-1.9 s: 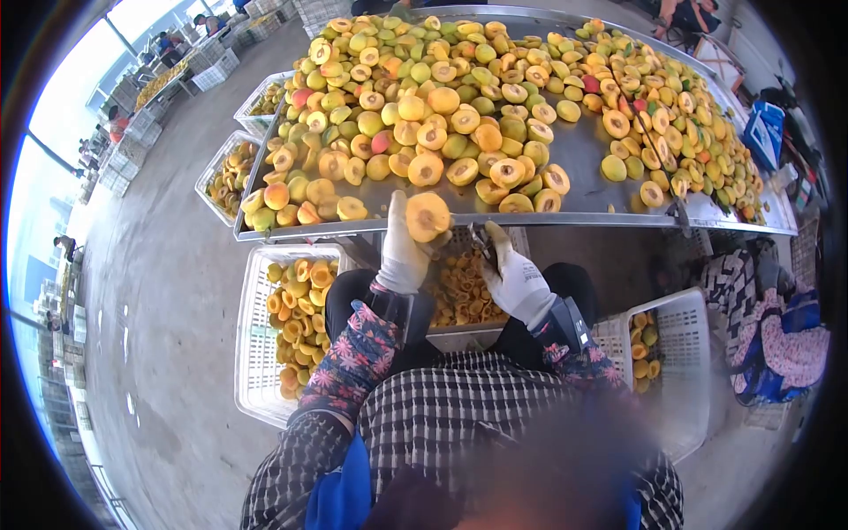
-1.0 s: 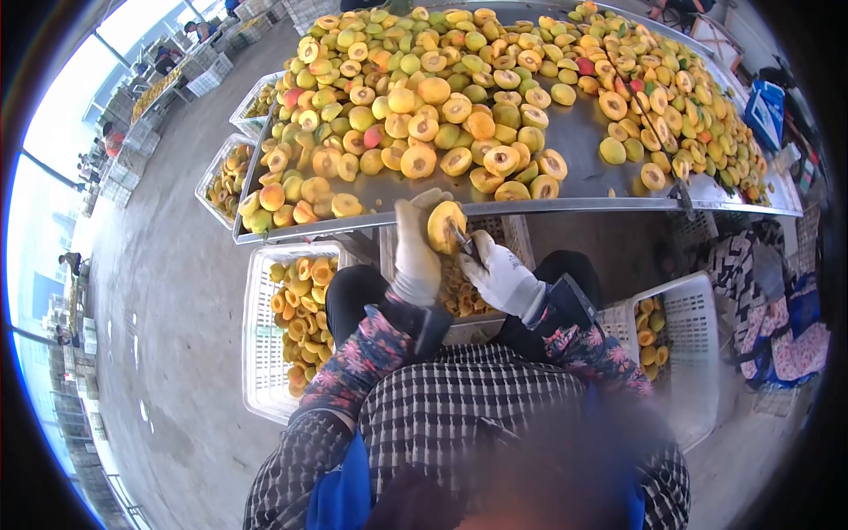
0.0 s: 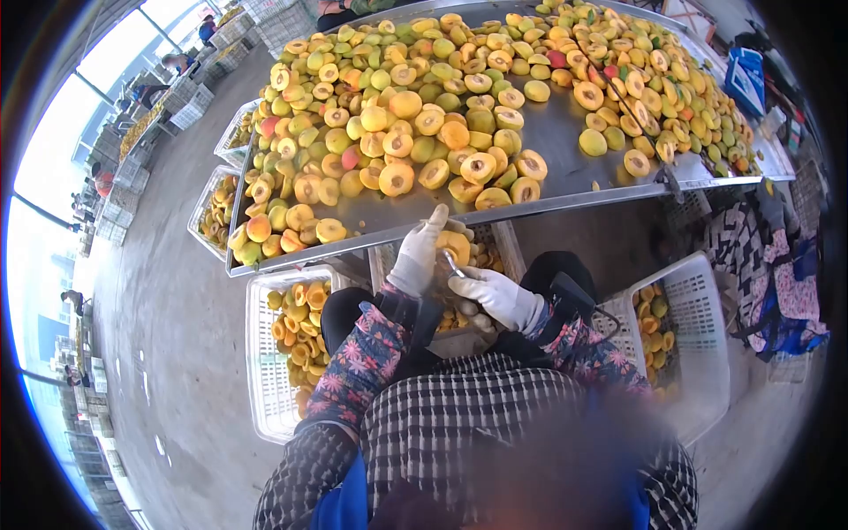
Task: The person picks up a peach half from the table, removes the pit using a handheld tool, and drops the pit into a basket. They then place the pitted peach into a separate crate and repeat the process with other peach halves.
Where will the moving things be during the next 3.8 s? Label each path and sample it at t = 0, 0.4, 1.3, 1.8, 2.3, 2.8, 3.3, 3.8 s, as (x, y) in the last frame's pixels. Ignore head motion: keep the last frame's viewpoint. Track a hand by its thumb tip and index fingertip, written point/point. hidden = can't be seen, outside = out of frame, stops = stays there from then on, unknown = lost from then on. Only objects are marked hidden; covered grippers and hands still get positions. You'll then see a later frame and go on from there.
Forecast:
metal pitting tool: (454, 264) (479, 260) (454, 257) (469, 247) (445, 227) (409, 253) (431, 276) (441, 276)
yellow peach half: (452, 248) (376, 237) hidden hidden hidden hidden hidden hidden
yellow peach half: (396, 180) (396, 180) (423, 203) (440, 205) (408, 236) (396, 238) (412, 256) (422, 258)
left hand: (437, 206)/(456, 225) (370, 210)/(375, 211) (420, 196)/(412, 180) (445, 202)/(426, 184) (369, 214)/(396, 201) (356, 210)/(388, 210) (393, 215)/(418, 232) (383, 222)/(427, 235)
right hand: (452, 279)/(447, 287) (478, 278)/(476, 285) (455, 278)/(457, 282) (467, 266)/(466, 268) (431, 249)/(437, 223) (414, 271)/(425, 251) (439, 291)/(440, 264) (439, 291)/(445, 276)

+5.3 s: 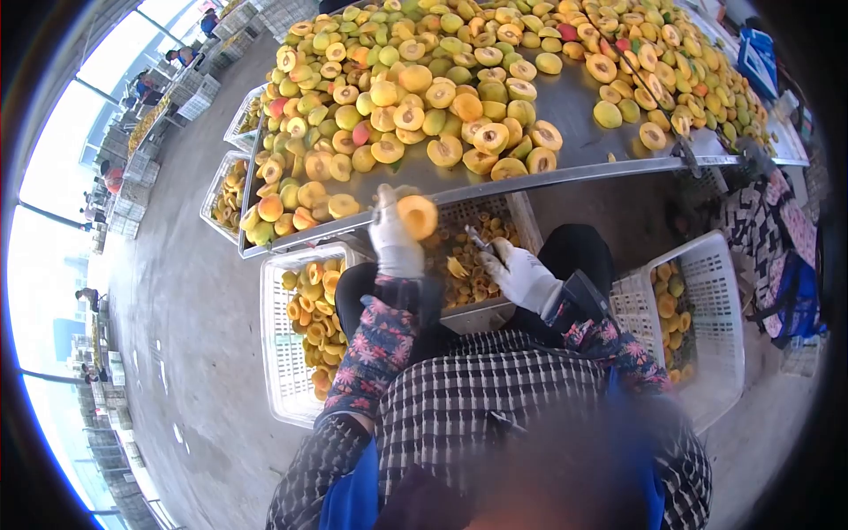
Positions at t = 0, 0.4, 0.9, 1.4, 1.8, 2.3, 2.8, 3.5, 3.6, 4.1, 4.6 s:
metal pitting tool: (480, 242) (488, 237) (496, 223) (450, 219) (452, 228) (453, 239) (456, 235) (486, 235) (490, 239) (523, 208) (480, 180)
yellow peach half: (445, 151) (445, 151) (435, 153) (428, 200) (430, 205) (440, 214) (453, 216) (406, 197) (354, 204) hidden hidden
yellow peach half: (492, 136) (492, 136) (492, 136) (492, 136) (492, 136) (492, 136) (492, 136) (492, 136) (492, 136) (497, 141) (445, 163)
left hand: (378, 187)/(399, 188) (373, 168)/(357, 159) (438, 149)/(432, 140) (386, 169)/(421, 175) (388, 173)/(421, 180) (418, 173)/(445, 194) (435, 170)/(456, 190) (382, 166)/(398, 172) (352, 182)/(353, 181) (496, 142)/(472, 129) (424, 144)/(438, 137)
right hand: (484, 259)/(490, 257) (495, 256)/(502, 254) (499, 248)/(499, 241) (459, 232)/(465, 211) (455, 242)/(465, 224) (454, 255)/(459, 243) (458, 245)/(453, 251) (494, 256)/(497, 257) (499, 256)/(504, 256) (521, 226)/(521, 233) (484, 212)/(484, 203)

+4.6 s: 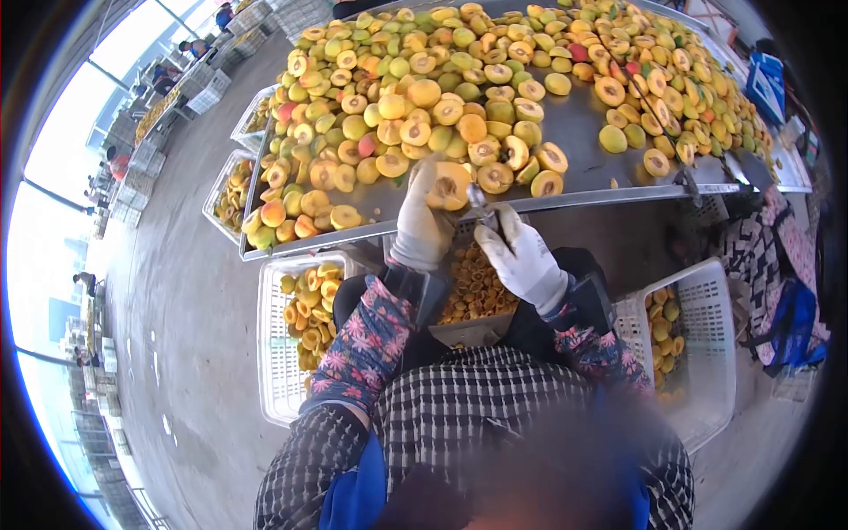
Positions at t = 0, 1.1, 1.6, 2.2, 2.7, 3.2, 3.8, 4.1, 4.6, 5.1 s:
metal pitting tool: (481, 205) (449, 247) (443, 257) (488, 249) (498, 237) (459, 230) (463, 253) (457, 252) (459, 255) (451, 264)
yellow peach half: (448, 185) (434, 224) (442, 239) (289, 247) hidden hidden hidden hidden hidden hidden
yellow peach half: hidden (457, 182) (457, 182) (457, 182) (462, 178) (442, 213) (452, 229) (453, 228) (459, 236) (446, 248)
left hand: (428, 166)/(442, 159) (399, 197)/(437, 203) (415, 195)/(442, 209) (359, 198)/(333, 177) (469, 175)/(460, 157) (401, 184)/(435, 183) (430, 198)/(451, 203) (435, 200)/(455, 204) (442, 202)/(464, 212) (425, 211)/(452, 225)
right hand: (483, 238)/(484, 228) (449, 268)/(454, 253) (453, 263)/(443, 285) (491, 264)/(487, 270) (498, 258)/(496, 261) (465, 250)/(472, 229) (461, 271)/(469, 248) (456, 277)/(461, 256) (459, 272)/(454, 259) (450, 282)/(448, 275)

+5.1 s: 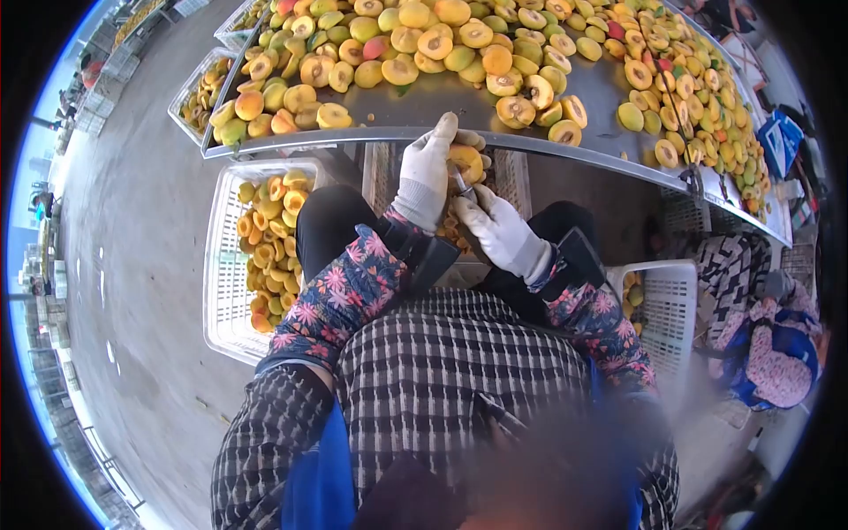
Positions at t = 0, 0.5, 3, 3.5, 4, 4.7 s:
metal pitting tool: (461, 184) (459, 184) (448, 180) (506, 200) (556, 161) (507, 125)
yellow peach half: (515, 111) (515, 111) (515, 111) (515, 111) (523, 114) (493, 125)
left hand: (449, 117)/(472, 141) (447, 123)/(467, 145) (404, 111)/(440, 123) (273, 125)/(259, 111) (533, 115)/(507, 103) (473, 107)/(482, 99)
right hand: (459, 204)/(453, 197) (458, 197)/(454, 217) (448, 199)/(458, 179) (506, 215)/(516, 201) (545, 177)/(539, 172) (490, 154)/(495, 141)

